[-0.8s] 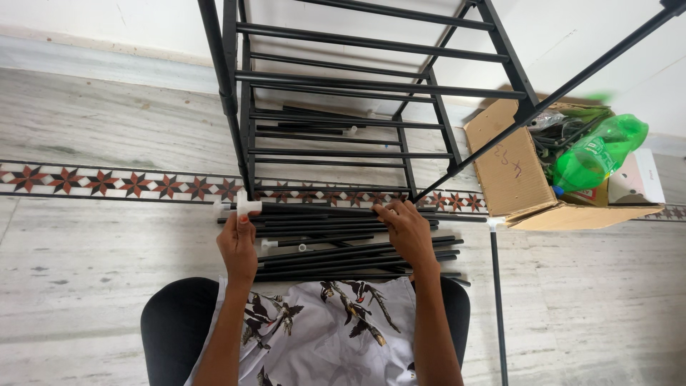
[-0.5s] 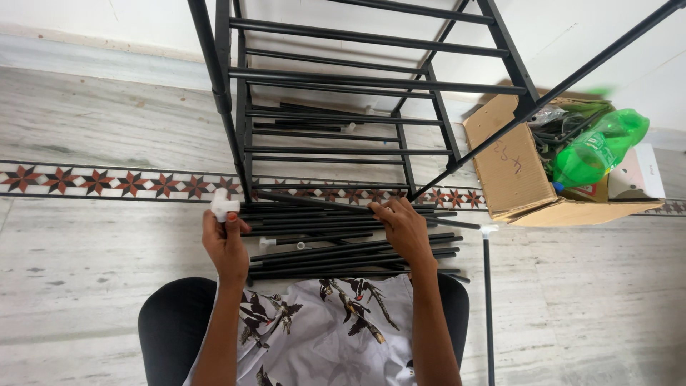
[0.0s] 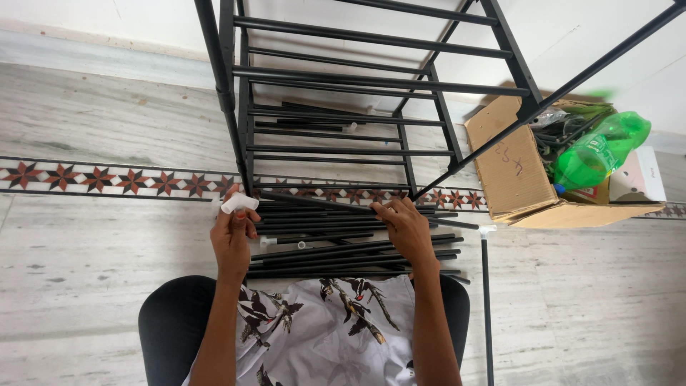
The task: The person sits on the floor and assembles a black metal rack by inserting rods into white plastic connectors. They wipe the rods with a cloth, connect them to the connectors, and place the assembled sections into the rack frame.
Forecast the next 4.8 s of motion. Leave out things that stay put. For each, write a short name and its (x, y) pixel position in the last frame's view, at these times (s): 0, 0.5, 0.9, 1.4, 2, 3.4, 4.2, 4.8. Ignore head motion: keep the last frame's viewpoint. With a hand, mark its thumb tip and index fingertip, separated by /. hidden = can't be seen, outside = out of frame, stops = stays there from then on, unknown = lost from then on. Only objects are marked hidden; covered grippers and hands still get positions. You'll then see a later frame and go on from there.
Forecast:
white plastic connector with short black rod: (239, 203) (242, 202) (249, 206) (248, 207) (235, 211) (244, 205) (244, 227) (199, 325)
L-shaped pair of black rods with white joint: (370, 210) (367, 213) (371, 214) (368, 215) (360, 211) (364, 212) (389, 219) (395, 210)
left hand: (241, 211)/(241, 190) (244, 214)/(236, 190) (247, 213)/(239, 190) (238, 215)/(235, 192) (219, 204)/(241, 205) (221, 294)/(208, 296) (263, 254)/(230, 212) (329, 255)/(313, 258)
right hand: (386, 214)/(374, 206) (384, 215)/(369, 207) (382, 217)/(368, 208) (379, 219)/(362, 207) (334, 216)/(339, 204) (343, 215)/(346, 206) (353, 217)/(354, 206) (338, 245)/(328, 233)

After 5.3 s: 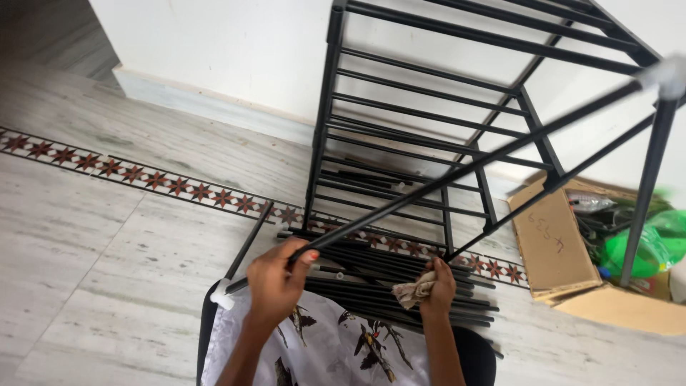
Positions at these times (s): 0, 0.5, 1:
L-shaped pair of black rods with white joint: (445, 179) (402, 115) (432, 132)
left hand: (315, 248)/(310, 249) (316, 248)/(319, 254) (328, 224)/(342, 233)

